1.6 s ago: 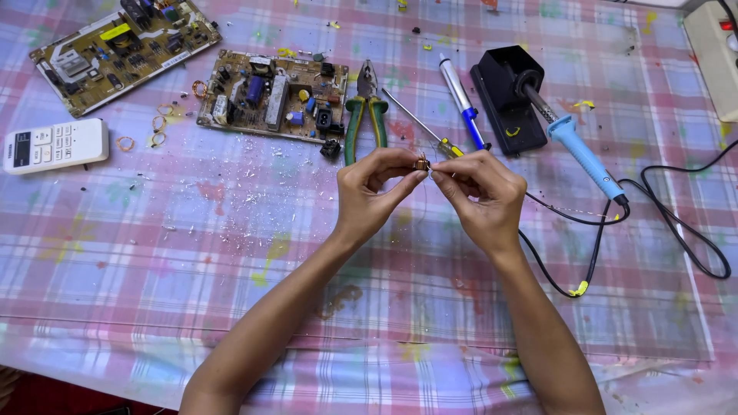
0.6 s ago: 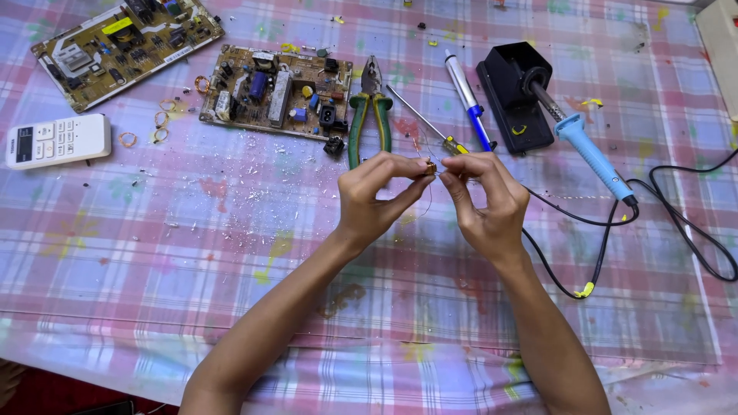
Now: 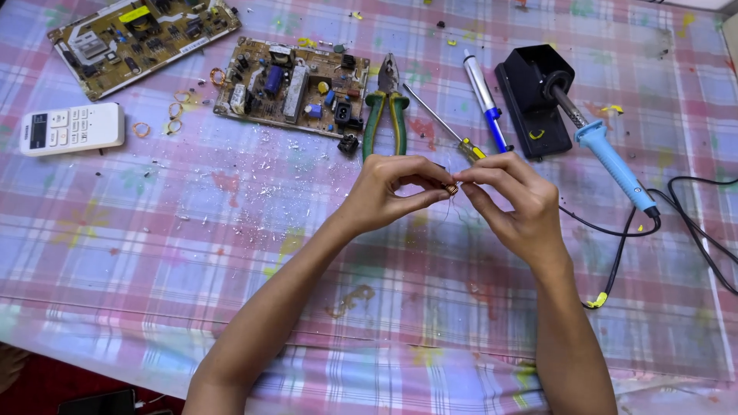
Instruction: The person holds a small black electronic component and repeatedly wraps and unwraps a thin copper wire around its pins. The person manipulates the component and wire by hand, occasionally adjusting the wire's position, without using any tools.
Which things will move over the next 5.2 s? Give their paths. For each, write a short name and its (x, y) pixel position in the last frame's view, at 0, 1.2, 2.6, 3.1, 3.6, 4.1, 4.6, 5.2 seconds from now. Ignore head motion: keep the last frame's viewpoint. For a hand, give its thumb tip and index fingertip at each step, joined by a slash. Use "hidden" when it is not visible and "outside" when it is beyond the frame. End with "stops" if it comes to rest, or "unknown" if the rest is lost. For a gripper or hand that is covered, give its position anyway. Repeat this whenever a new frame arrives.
small black coil component: (451, 188) (458, 183) (454, 182) (456, 178) (448, 171) (443, 168) (452, 181) (450, 174)
thin copper wire: (453, 205) (456, 227) (433, 223) (446, 210) (436, 202) (428, 213) (457, 198) (435, 210)
left hand: (449, 194)/(454, 180) (460, 197)/(458, 174) (459, 187)/(457, 171) (460, 186)/(458, 170) (447, 174)/(456, 164) (441, 172)/(451, 156) (451, 187)/(457, 173) (453, 178)/(458, 166)
right hand: (463, 181)/(460, 175) (475, 173)/(474, 175) (463, 180)/(465, 182) (472, 161)/(472, 162) (463, 164)/(463, 157) (462, 160)/(455, 160) (476, 154)/(477, 141) (479, 153)/(480, 150)

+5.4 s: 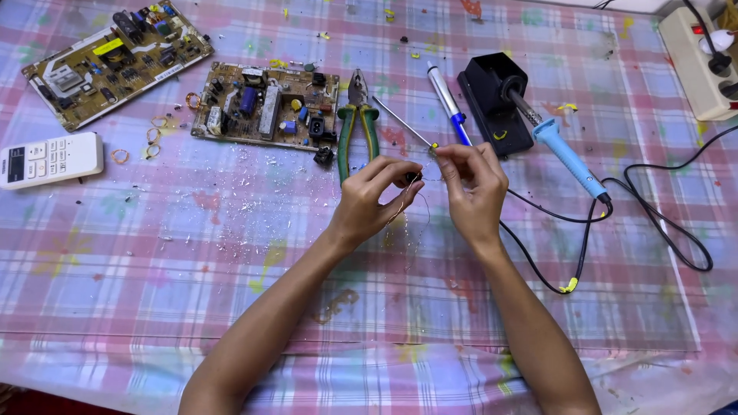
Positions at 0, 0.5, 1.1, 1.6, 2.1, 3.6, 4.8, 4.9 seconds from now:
small black coil component: (413, 178) (415, 185) (407, 178) (404, 174) (400, 162) (402, 178) (417, 184) (417, 185)
thin copper wire: (420, 207) (423, 208) (435, 192) (404, 195) (410, 185) (416, 203) (365, 247) (365, 247)
left hand: (418, 180)/(422, 167) (422, 185)/(427, 177) (414, 178)/(418, 170) (407, 166)/(408, 158) (402, 164)/(399, 143) (414, 184)/(414, 170) (414, 181)/(424, 174) (413, 184)/(424, 176)
right hand: (444, 153)/(439, 151) (445, 153)/(446, 153) (468, 148)/(477, 128) (429, 161)/(433, 153) (414, 170)/(409, 167) (425, 177)/(423, 176) (434, 170)/(429, 173) (432, 173)/(427, 177)

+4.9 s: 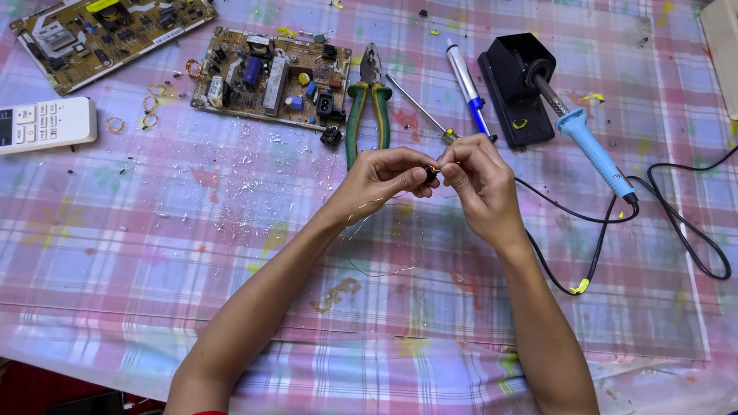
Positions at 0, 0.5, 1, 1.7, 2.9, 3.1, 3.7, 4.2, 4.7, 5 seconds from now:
small black coil component: (430, 173) (430, 171) (422, 157) (432, 175) (429, 169) (429, 163) (428, 164) (430, 170) (425, 157) (430, 164)
thin copper wire: (371, 236) (389, 227) (401, 196) (442, 181) (439, 176) (446, 194) (442, 188) stops
left hand: (426, 172)/(439, 164) (431, 176)/(435, 158) (426, 167)/(428, 141) (439, 180)/(439, 162) (432, 173)/(438, 159) (433, 168)/(436, 149) (433, 170)/(432, 153) (436, 176)/(435, 160) (428, 167)/(422, 143) (434, 176)/(429, 150)
right hand: (449, 162)/(442, 166) (442, 174)/(439, 175) (440, 167)/(438, 162) (449, 173)/(448, 171) (448, 164)/(440, 165) (447, 160)/(441, 158) (448, 159)/(448, 155) (445, 162)/(450, 160) (444, 160)/(450, 151) (445, 159)/(451, 159)

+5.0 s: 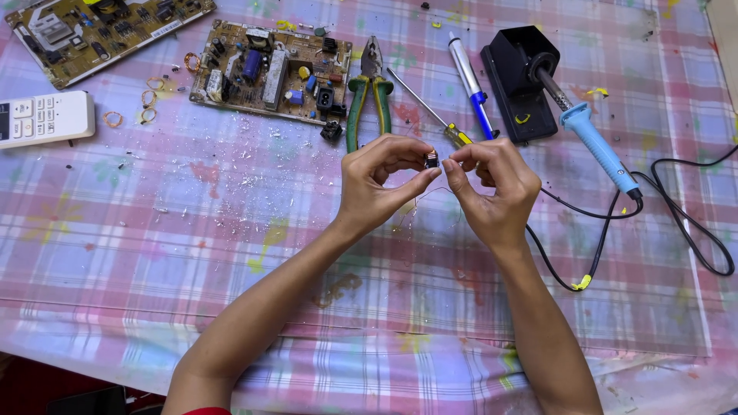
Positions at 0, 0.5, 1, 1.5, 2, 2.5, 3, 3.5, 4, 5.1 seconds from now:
thin copper wire: (441, 189) (435, 165) (422, 193) (423, 190) (426, 195) (422, 190) (438, 184) (441, 179) (428, 186) (438, 163)
left hand: (436, 171)/(430, 145) (431, 164)/(425, 143) (430, 162)/(434, 149) (429, 164)/(439, 155) (428, 165)/(432, 159) (426, 159)/(434, 147) (425, 162)/(433, 144) (418, 155)/(429, 143) (430, 169)/(433, 144) (429, 164)/(433, 147)

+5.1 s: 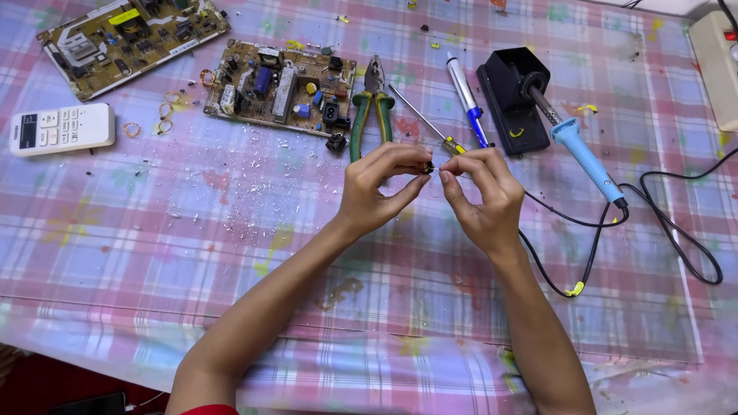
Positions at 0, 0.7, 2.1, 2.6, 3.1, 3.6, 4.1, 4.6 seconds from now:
small black coil component: (428, 167) (429, 172) (452, 164) (436, 168) (436, 173) (428, 161) stops
thin copper wire: (437, 172) (441, 173) (455, 192) (413, 214) (412, 215) (417, 247) (410, 238) (418, 238)
left hand: (428, 173)/(432, 157) (436, 179)/(436, 156) (430, 178)/(438, 180) (430, 178)/(438, 172) (436, 175)/(441, 155) (424, 166)/(427, 150) (428, 168)/(420, 166) (414, 158)/(412, 154)
right hand: (445, 166)/(444, 166) (447, 164)/(446, 164) (469, 152)/(465, 153) (451, 167)/(449, 169) (448, 159)/(451, 159) (432, 167)/(437, 154) (441, 162)/(439, 156) (442, 161)/(442, 157)

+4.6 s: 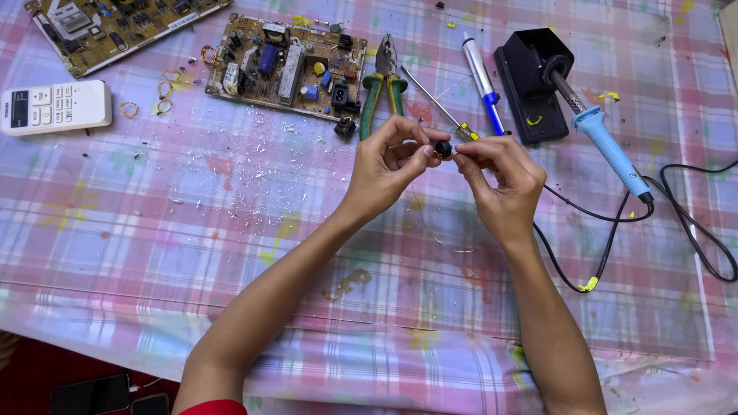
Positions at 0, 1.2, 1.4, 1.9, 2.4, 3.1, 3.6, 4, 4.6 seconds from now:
small black coil component: (443, 149) (435, 133) (408, 111) (444, 149) (445, 153) (435, 136) (449, 151) (443, 147) (443, 146)
thin copper wire: (432, 231) (463, 174) (468, 198) (439, 110) (432, 109) (425, 182) (444, 196) (457, 133) (455, 135)
left hand: (431, 147)/(428, 142) (434, 142)/(443, 118) (408, 121)/(413, 98) (447, 158)/(451, 138) (445, 162)/(451, 141) (434, 144)/(434, 118) (451, 163)/(451, 138) (448, 157)/(446, 133) (448, 157)/(447, 133)
right hand: (460, 150)/(460, 146) (513, 153)/(469, 146) (497, 144)/(478, 143) (459, 158)/(461, 144) (467, 154)/(464, 151) (473, 151)/(464, 146) (492, 141)/(481, 142) (482, 146)/(470, 131) (463, 148)/(457, 144)

